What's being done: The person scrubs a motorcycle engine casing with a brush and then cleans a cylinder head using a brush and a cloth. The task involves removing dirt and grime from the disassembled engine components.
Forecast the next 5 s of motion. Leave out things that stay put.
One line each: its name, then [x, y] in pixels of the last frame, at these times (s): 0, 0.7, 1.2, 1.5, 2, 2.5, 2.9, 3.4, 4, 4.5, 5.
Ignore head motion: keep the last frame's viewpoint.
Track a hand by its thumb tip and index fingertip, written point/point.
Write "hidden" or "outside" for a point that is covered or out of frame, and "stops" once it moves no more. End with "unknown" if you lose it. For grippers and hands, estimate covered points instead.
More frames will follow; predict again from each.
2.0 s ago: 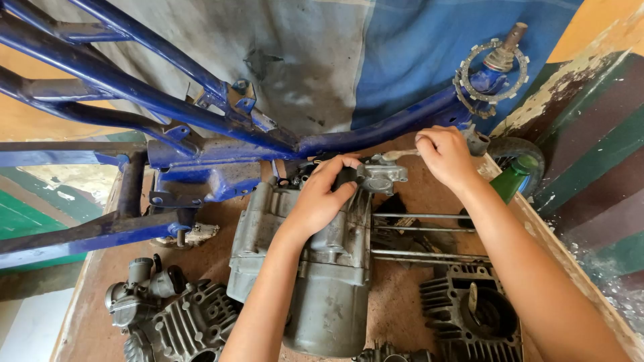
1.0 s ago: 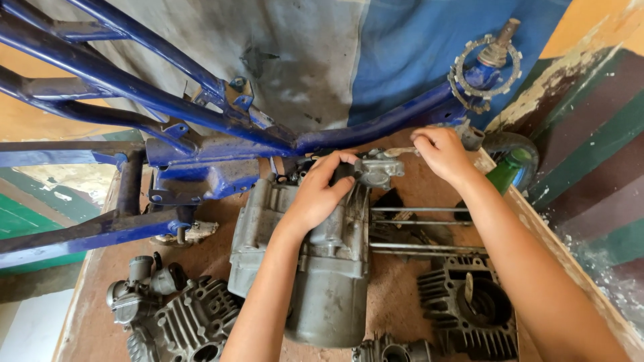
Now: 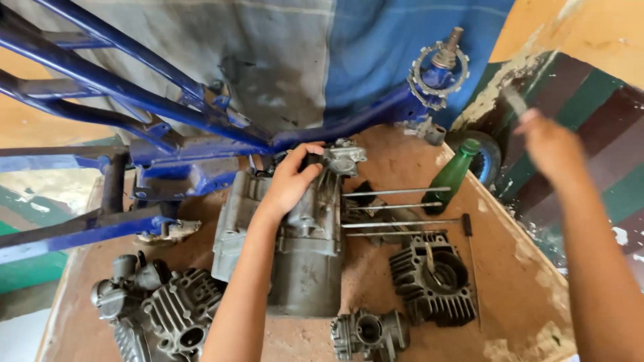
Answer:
orange-handled cleaning brush: [524, 114] [462, 206] hidden hidden hidden hidden [464, 221] stops
grey cleaning cloth: [388, 222] [388, 222] [388, 222] [388, 222] [394, 215] [408, 197] [442, 194] [417, 148] [386, 158] [359, 176] [356, 176]
left hand: [317, 169]/[322, 155] [317, 169]/[322, 155] [316, 166]/[321, 153] [318, 168]/[322, 154] [319, 168]/[323, 152] [317, 168]/[322, 153] [317, 167]/[322, 154] [316, 169]/[322, 150] [361, 134]/[362, 132] [313, 146]/[319, 145] [300, 150]/[311, 146]
right hand: [537, 108]/[518, 136] [459, 208]/[454, 203] [442, 224]/[435, 220] [414, 223]/[406, 206] [401, 223]/[402, 207] [432, 206]/[427, 198] [459, 188]/[456, 179] [438, 117]/[434, 120] [396, 110]/[407, 81] [351, 156]/[334, 143] [336, 156]/[331, 152]

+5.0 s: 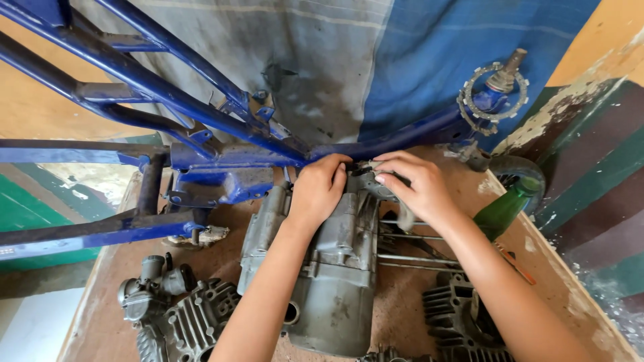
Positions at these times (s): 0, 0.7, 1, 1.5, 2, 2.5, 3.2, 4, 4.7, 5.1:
grey cleaning cloth: [401, 203] [397, 200] [392, 178] [411, 197] [394, 191] [384, 191] [389, 194] [385, 191] [427, 204] [512, 218]
left hand: [340, 168]/[352, 164] [337, 170]/[340, 164] [338, 169]/[340, 163] [336, 170]/[339, 163] [336, 169]/[340, 163] [337, 169]/[338, 163] [335, 171]/[338, 163] [335, 170]/[339, 163] [334, 172]/[332, 163] [335, 173]/[332, 164]
right hand: [379, 178]/[374, 173] [397, 177]/[382, 167] [394, 176]/[389, 169] [390, 177]/[383, 171] [385, 171]/[384, 170] [371, 168]/[368, 171] [365, 158]/[372, 164] [367, 160]/[363, 159] [432, 199]/[436, 180] [525, 197]/[529, 183]

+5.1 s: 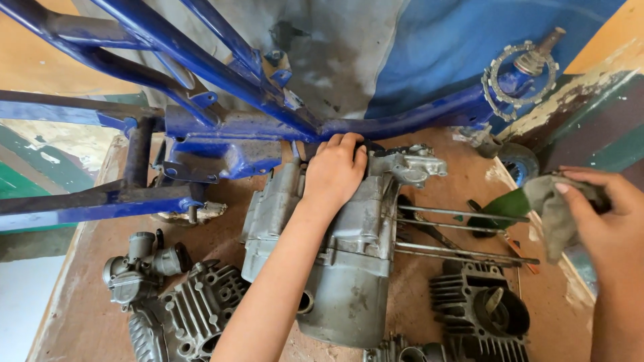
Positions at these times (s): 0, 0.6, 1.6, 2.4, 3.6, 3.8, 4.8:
grey cleaning cloth: [556, 209] [499, 228] [462, 226] [487, 228] [437, 223] [419, 220] [422, 217]
right hand: [567, 187]/[574, 172] [516, 228]/[490, 207] [461, 214]/[450, 207] [488, 218]/[476, 210] [445, 220]/[434, 199] [429, 218]/[414, 200] [437, 218]/[421, 210]

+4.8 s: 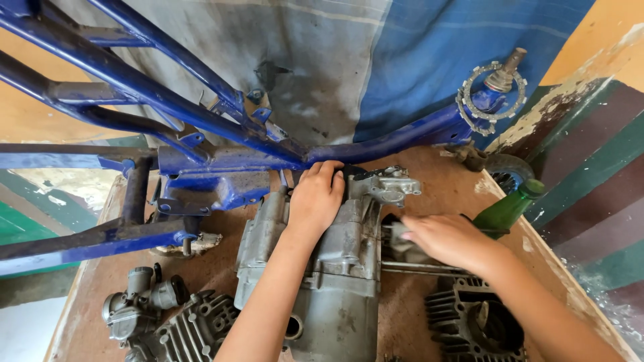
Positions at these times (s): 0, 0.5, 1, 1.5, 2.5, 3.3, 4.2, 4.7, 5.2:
grey cleaning cloth: [404, 238] [389, 237] [443, 245] [390, 237] [425, 246] [442, 244] [432, 244] [439, 242] [528, 258]
right hand: [417, 239]/[403, 231] [394, 231]/[389, 228] [446, 238]/[459, 238] [398, 232]/[388, 222] [437, 238]/[422, 222] [443, 238]/[456, 238] [439, 239]/[424, 220] [442, 242]/[428, 222] [526, 247]/[537, 257]

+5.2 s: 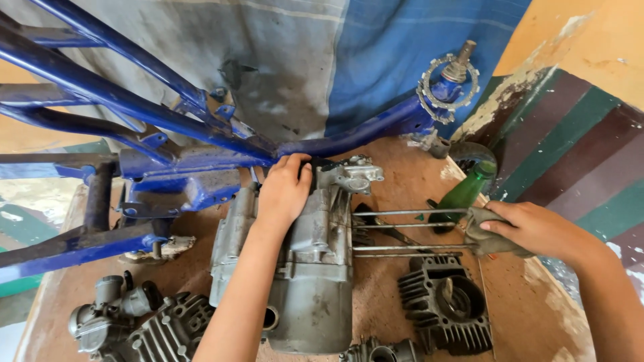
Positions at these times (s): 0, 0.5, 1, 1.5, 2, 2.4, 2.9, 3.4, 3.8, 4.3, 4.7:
grey cleaning cloth: [489, 232] [451, 250] [432, 247] [404, 252] [415, 254] [369, 252] [369, 254] [374, 258] [360, 251] [384, 252] [388, 253]
right hand: [487, 223]/[497, 231] [459, 250]/[440, 238] [444, 250]/[424, 238] [407, 254]/[395, 243] [417, 257]/[401, 243] [372, 254]/[359, 246] [372, 253]/[359, 246] [372, 252]/[360, 243] [371, 252]/[373, 246] [402, 249]/[378, 228] [403, 252]/[383, 231]

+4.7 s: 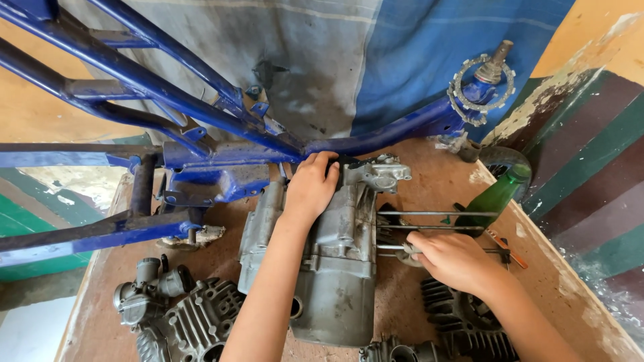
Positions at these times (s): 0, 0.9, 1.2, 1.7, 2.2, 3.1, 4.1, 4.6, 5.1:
grey cleaning cloth: [411, 254] [383, 252] [380, 245] hidden hidden [377, 243] [386, 254] [383, 252] [396, 260]
left hand: [334, 166]/[336, 158] [335, 166]/[336, 159] [334, 167]/[335, 159] [332, 166]/[331, 157] [333, 167]/[333, 157] [333, 166]/[333, 155] [358, 153]/[362, 151] [363, 153]/[368, 157] [362, 156]/[368, 158]
right hand: [426, 255]/[407, 232] [393, 254]/[381, 239] [391, 251]/[389, 243] [394, 249]/[394, 243] [396, 250]/[393, 246] [389, 250]/[391, 246] [407, 257]/[383, 243] [385, 254]/[380, 247] [404, 254]/[391, 242]

